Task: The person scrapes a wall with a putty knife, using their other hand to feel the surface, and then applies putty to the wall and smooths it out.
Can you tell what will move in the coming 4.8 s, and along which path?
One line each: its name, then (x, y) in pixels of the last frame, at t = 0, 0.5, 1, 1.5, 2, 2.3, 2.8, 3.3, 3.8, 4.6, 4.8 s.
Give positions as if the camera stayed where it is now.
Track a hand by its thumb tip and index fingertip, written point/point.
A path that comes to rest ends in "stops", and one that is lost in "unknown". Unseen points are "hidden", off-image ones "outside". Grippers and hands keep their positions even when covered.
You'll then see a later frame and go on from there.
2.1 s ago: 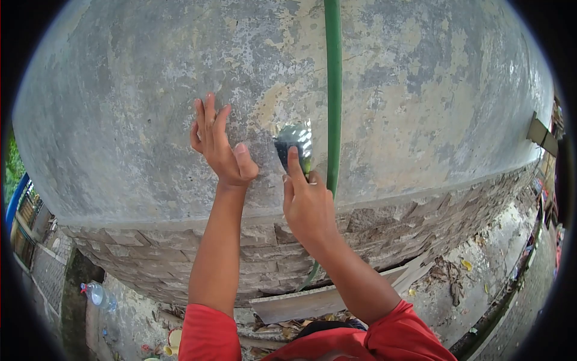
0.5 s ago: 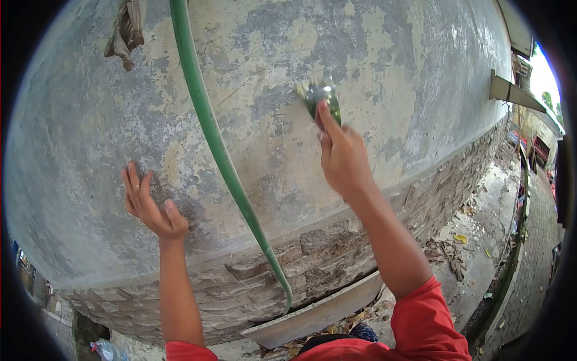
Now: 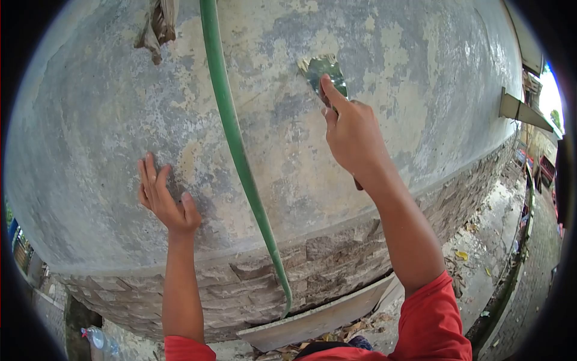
metal putty knife with dark red handle: (334, 102) (309, 96) (347, 41) (357, 51) (340, 66) (337, 69) (309, 89) (305, 122) (320, 133) (314, 105) (314, 105)
left hand: (180, 187)/(165, 163) (178, 188)/(164, 164) (179, 189)/(164, 166) (179, 188)/(164, 165) (179, 187)/(164, 163) (182, 187)/(163, 162) (201, 121)/(174, 84) unknown
right hand: (326, 106)/(325, 79) (310, 102)/(303, 76) (337, 40)/(335, 22) (343, 40)/(337, 23) (339, 59)/(326, 45) (325, 61)/(321, 43) (300, 92)/(298, 67) (298, 131)/(294, 103) (314, 138)/(307, 108) (306, 113)/(301, 80) (308, 113)/(301, 81)

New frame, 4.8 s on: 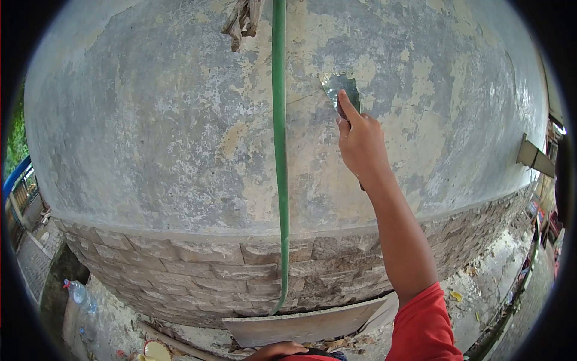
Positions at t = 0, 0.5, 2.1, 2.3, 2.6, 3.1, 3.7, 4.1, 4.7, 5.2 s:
metal putty knife with dark red handle: (348, 116) (348, 118) (346, 157) (346, 128) (352, 184) (380, 201) (389, 177) (390, 188) (426, 204) (465, 193)
right hand: (342, 121)/(341, 94) (343, 123)/(342, 96) (339, 159)/(341, 132) (339, 139)/(341, 110) (343, 186)/(348, 159) (372, 205)/(379, 182) (381, 186)/(389, 161) (381, 195)/(390, 172) (421, 208)/(428, 190) (461, 196)/(466, 181)

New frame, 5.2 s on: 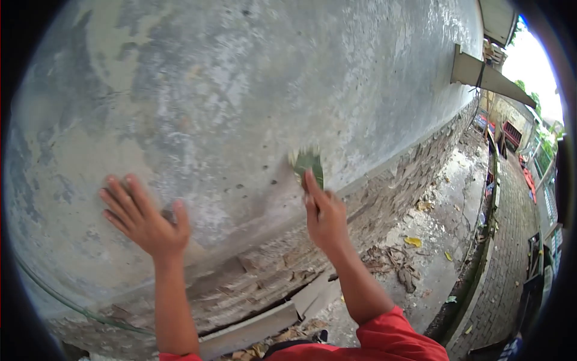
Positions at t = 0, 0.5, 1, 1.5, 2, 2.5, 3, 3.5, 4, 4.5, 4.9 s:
metal putty knife with dark red handle: (313, 189) (343, 187) (396, 110) (431, 96) (440, 103) (446, 96) (452, 83) (454, 89) (454, 96) (455, 98) (454, 101)
left hand: (176, 197)/(127, 172) (272, 173)/(230, 147) (280, 160)/(254, 139) (392, 114)/(395, 94) (418, 115)/(425, 95) (434, 101)/(436, 86) stops
right hand: (305, 194)/(306, 165) (337, 193)/(337, 166) (393, 119)/(393, 98) (426, 102)/(430, 87) (438, 106)/(438, 95) (444, 101)/(445, 90) (450, 86)/(450, 77) (453, 90)/(452, 83) (454, 100)/(452, 92) stops

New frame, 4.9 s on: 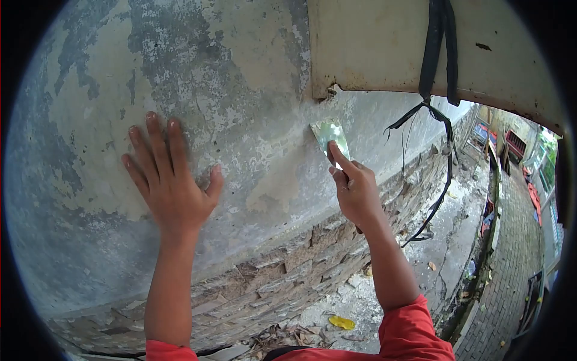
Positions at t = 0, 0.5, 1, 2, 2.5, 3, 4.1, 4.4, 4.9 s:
metal putty knife with dark red handle: (339, 162) (339, 184) (342, 182) (223, 83) (239, 100) (176, 193) (73, 267) (44, 246) hidden
left hand: (209, 162)/(175, 118) (210, 161)/(176, 116) (210, 161)/(175, 116) (149, 177)/(110, 132) (146, 176)/(107, 134) (139, 189)/(103, 146) unknown
right hand: (335, 166)/(331, 138) (336, 194)/(334, 169) (336, 194)/(336, 168) (223, 108)/(213, 63) (233, 118)/(232, 76) (173, 206)/(157, 168) (77, 267)/(59, 244) (51, 253)/(32, 231) unknown

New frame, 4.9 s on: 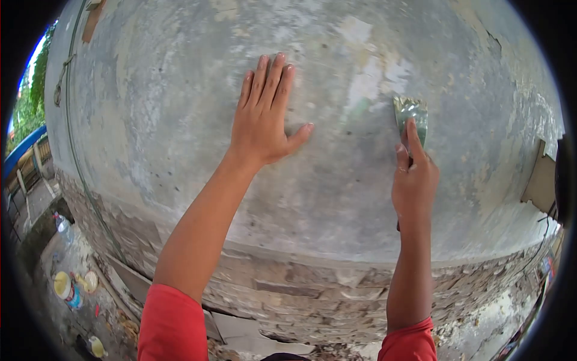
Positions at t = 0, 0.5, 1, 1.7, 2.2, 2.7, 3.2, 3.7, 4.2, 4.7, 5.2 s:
metal putty knife with dark red handle: (409, 144) (364, 115) (374, 150) (391, 100) (380, 110) (352, 149) (375, 116) (365, 153) (367, 75) (356, 91) (368, 78)
left hand: (306, 121)/(290, 67) (250, 121)/(233, 68) (249, 119)/(233, 66) unknown
right hand: (397, 156)/(405, 126) (350, 117)/(367, 98) (361, 149)/(376, 125) (374, 92)/(394, 75) (359, 106)/(383, 91) (335, 135)/(367, 120) (351, 108)/(382, 101) (346, 122)/(380, 114) (336, 61)/(370, 57) (333, 62)/(364, 51) (340, 67)/(367, 55)

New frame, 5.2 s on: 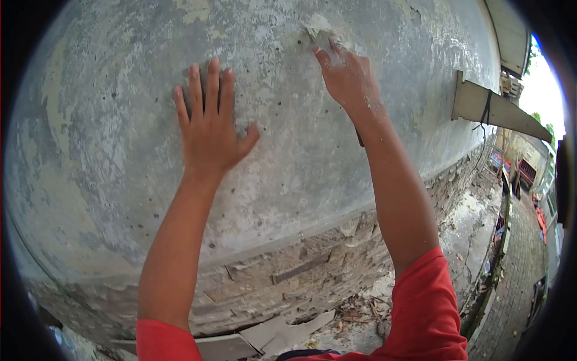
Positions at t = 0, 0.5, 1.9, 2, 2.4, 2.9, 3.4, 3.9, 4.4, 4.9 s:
metal putty knife with dark red handle: (337, 65) (336, 73) (216, 27) (210, 6) (193, 46) (231, 256) (174, 236) (113, 250) (72, 251) (47, 274)
left hand: (247, 118)/(231, 68) (268, 100)/(247, 47) (128, 98)/(103, 54) unknown
right hand: (316, 60)/(329, 45) (322, 55)/(336, 38) (193, 20)/(214, 1) (180, 5)/outside (171, 43)/(198, 14) (219, 253)/(223, 225) (162, 229)/(174, 205) (105, 244)/(118, 223) (73, 250)/(77, 232) (71, 213)/(68, 182)

